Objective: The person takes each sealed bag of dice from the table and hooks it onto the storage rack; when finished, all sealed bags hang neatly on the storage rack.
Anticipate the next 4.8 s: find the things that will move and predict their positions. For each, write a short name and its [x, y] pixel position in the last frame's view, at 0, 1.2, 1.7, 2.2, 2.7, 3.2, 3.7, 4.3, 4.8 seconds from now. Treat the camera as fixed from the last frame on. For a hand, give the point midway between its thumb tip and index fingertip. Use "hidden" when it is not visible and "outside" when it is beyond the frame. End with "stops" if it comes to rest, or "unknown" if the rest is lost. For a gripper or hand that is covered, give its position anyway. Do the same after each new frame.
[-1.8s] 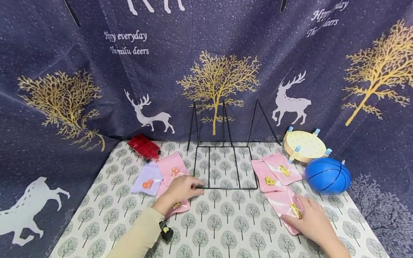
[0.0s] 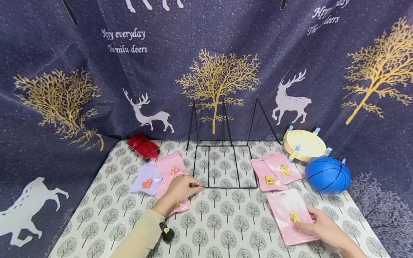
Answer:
pink sealed bag of yellow dice: [292, 216] [287, 188] [283, 181] [285, 170] [281, 163] [277, 157] [272, 148] [265, 136] [261, 126]
right hand: [297, 216] [288, 192] [285, 186] [285, 177] [282, 169] [278, 164] [273, 153] [267, 142] [264, 131]

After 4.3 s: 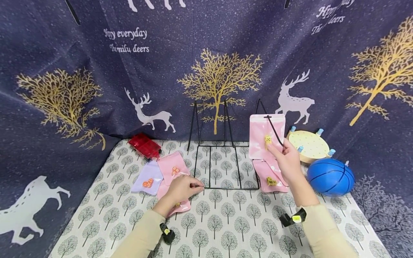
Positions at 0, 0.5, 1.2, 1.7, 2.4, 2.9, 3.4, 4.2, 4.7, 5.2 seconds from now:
pink sealed bag of yellow dice: [267, 137] [263, 126] [261, 122] [256, 118] stops
right hand: [269, 143] [266, 132] [265, 130] [267, 135] [271, 157] [277, 163] [278, 166] stops

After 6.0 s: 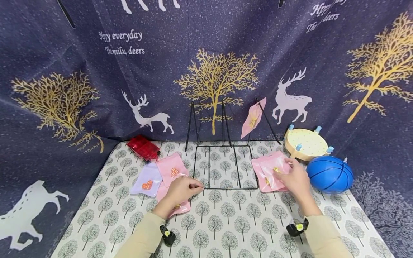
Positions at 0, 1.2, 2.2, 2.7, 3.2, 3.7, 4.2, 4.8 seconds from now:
pink sealed bag of yellow dice: [275, 170] [273, 176] [277, 171] [281, 166] [281, 161] [277, 158] [274, 149] [269, 138]
right hand: [280, 166] [274, 177] [279, 173] [283, 170] [282, 166] [278, 162] [276, 153] [269, 141]

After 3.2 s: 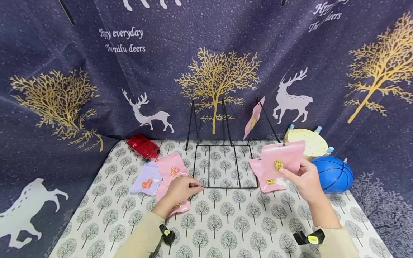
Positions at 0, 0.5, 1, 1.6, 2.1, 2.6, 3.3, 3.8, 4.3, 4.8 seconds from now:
pink sealed bag of yellow dice: [281, 161] [278, 158] [275, 149] [269, 138] [267, 131] [263, 127] [260, 125] stops
right hand: [282, 166] [279, 162] [276, 153] [270, 141] [267, 135] [264, 132] [266, 144] [269, 157] [272, 167] [272, 171]

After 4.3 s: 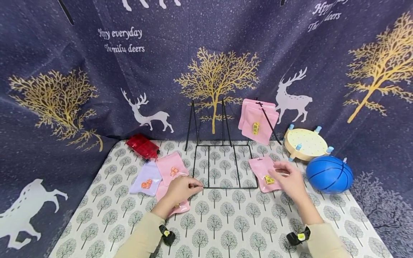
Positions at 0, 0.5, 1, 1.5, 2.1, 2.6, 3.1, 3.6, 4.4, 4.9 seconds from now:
pink sealed bag of yellow dice: [267, 175] [266, 175] [265, 175] [267, 174] [266, 177] [269, 180] [267, 177] [258, 177] [246, 173] [240, 171]
right hand: [272, 167] [271, 171] [270, 173] [272, 172] [270, 178] [272, 180] [270, 178] [261, 180] [249, 177] [243, 176]

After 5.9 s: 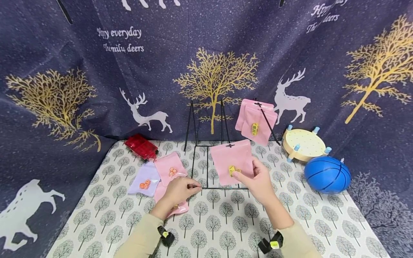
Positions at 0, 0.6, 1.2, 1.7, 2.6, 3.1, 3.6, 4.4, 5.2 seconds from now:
pink sealed bag of yellow dice: [232, 163] [230, 156] [228, 143] [225, 134] [222, 121] stops
left hand: [200, 189] [200, 189] [200, 189] [200, 189] [201, 189] [201, 189] [201, 189] [201, 189] [188, 179]
right hand: [236, 168] [233, 161] [232, 151] [228, 141] [225, 128] [227, 130] [231, 139] [239, 163] [243, 187]

